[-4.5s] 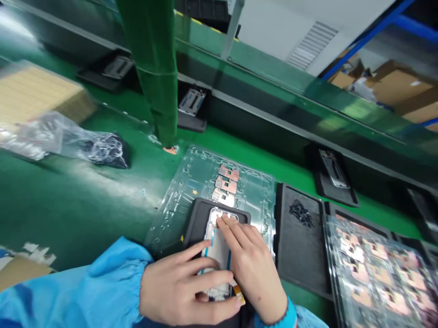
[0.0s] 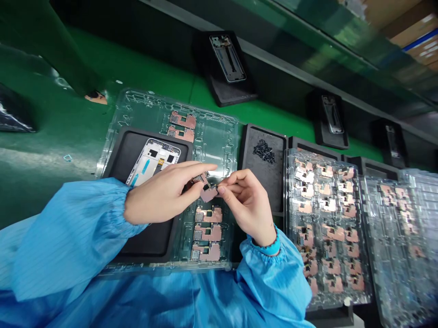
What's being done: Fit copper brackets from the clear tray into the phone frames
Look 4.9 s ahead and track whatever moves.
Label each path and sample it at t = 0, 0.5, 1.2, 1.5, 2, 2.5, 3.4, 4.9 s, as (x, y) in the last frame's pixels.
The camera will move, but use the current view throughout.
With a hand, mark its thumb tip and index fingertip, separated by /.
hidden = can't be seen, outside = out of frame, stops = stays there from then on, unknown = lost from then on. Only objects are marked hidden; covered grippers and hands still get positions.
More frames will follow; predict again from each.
copper bracket: (204, 188) (205, 189) (206, 200) (205, 201) (203, 201) (218, 194) (152, 148) (164, 150)
left hand: (202, 182)/(218, 167) (206, 181)/(219, 168) (207, 191)/(221, 175) (209, 194)/(222, 180) (209, 193)/(221, 182) (208, 211)/(209, 196) (136, 212)/(160, 212) unknown
right hand: (219, 187)/(228, 184) (228, 186)/(229, 186) (228, 195)/(229, 191) (220, 203)/(227, 195) (222, 200)/(224, 195) (228, 198)/(223, 177) (154, 156)/(144, 145) (155, 160)/(153, 146)

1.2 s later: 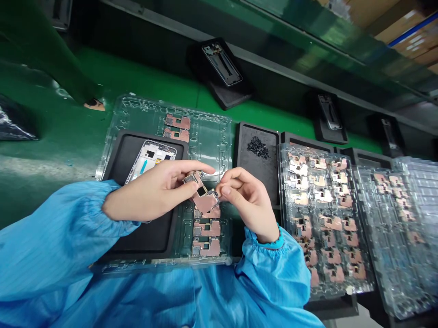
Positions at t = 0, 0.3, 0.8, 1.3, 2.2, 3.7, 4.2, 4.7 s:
copper bracket: (202, 194) (201, 195) (199, 195) (213, 186) (152, 149) (161, 151) stops
left hand: (202, 184)/(215, 170) (203, 187)/(216, 174) (203, 186)/(215, 176) (202, 201)/(204, 189) (136, 209)/(158, 207) unknown
right hand: (221, 187)/(223, 184) (214, 194)/(221, 187) (216, 191)/(219, 188) (220, 187)/(215, 170) (151, 156)/(141, 145) (152, 160)/(150, 147) (179, 154)/(152, 139) (256, 173)/(251, 160)

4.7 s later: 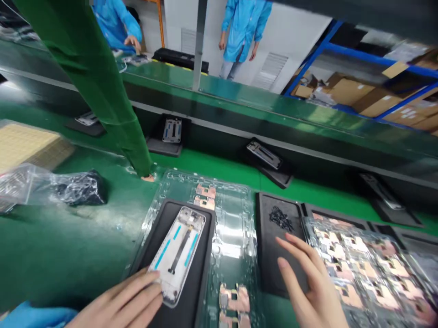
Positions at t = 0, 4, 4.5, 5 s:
black foam tray with phone frame: hidden (179, 195) (179, 195) (188, 237)

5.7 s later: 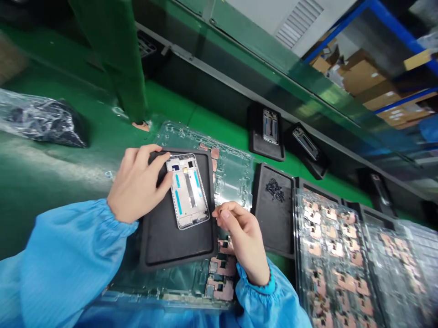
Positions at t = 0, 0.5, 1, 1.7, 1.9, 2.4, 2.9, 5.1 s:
black foam tray with phone frame: (179, 210) (182, 205) (183, 205) (181, 207) (180, 206) (168, 199) (175, 202) (175, 202)
left hand: (171, 171)/(167, 155) (165, 179)/(171, 164) (166, 178)/(177, 165) (166, 175)/(174, 166) (167, 175)/(174, 168) (166, 164)/(180, 153) (221, 243)/(220, 244) (221, 246)/(235, 230)
right hand: (221, 207)/(217, 216) (216, 213)/(213, 218) (204, 211)/(203, 219) (205, 212)/(204, 218) (230, 208)/(228, 213) (266, 232)/(261, 237) (244, 242)/(240, 247) unknown

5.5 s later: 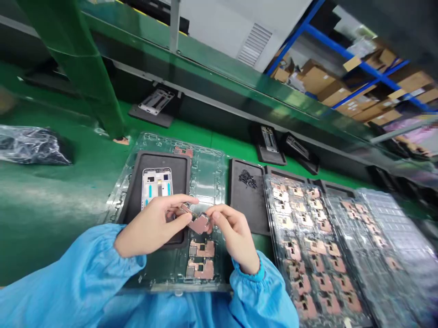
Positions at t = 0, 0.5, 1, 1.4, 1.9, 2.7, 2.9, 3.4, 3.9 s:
copper bracket: (195, 220) (187, 239) (169, 242) (184, 205) (161, 148) (149, 170) stops
left hand: (191, 215)/(198, 204) (184, 232)/(195, 224) (165, 236)/(174, 227) (177, 209)/(183, 200) (154, 191)/(159, 185) (160, 225)/(170, 211) (154, 213)/(168, 207) (156, 217)/(169, 210) (158, 217)/(170, 210)
right hand: (210, 212)/(204, 217) (196, 221)/(202, 231) (181, 236)/(184, 228) (188, 218)/(196, 197) (164, 159)/(163, 149) (154, 178)/(148, 171) (154, 178)/(148, 172) (155, 176)/(145, 172) (157, 177)/(149, 173)

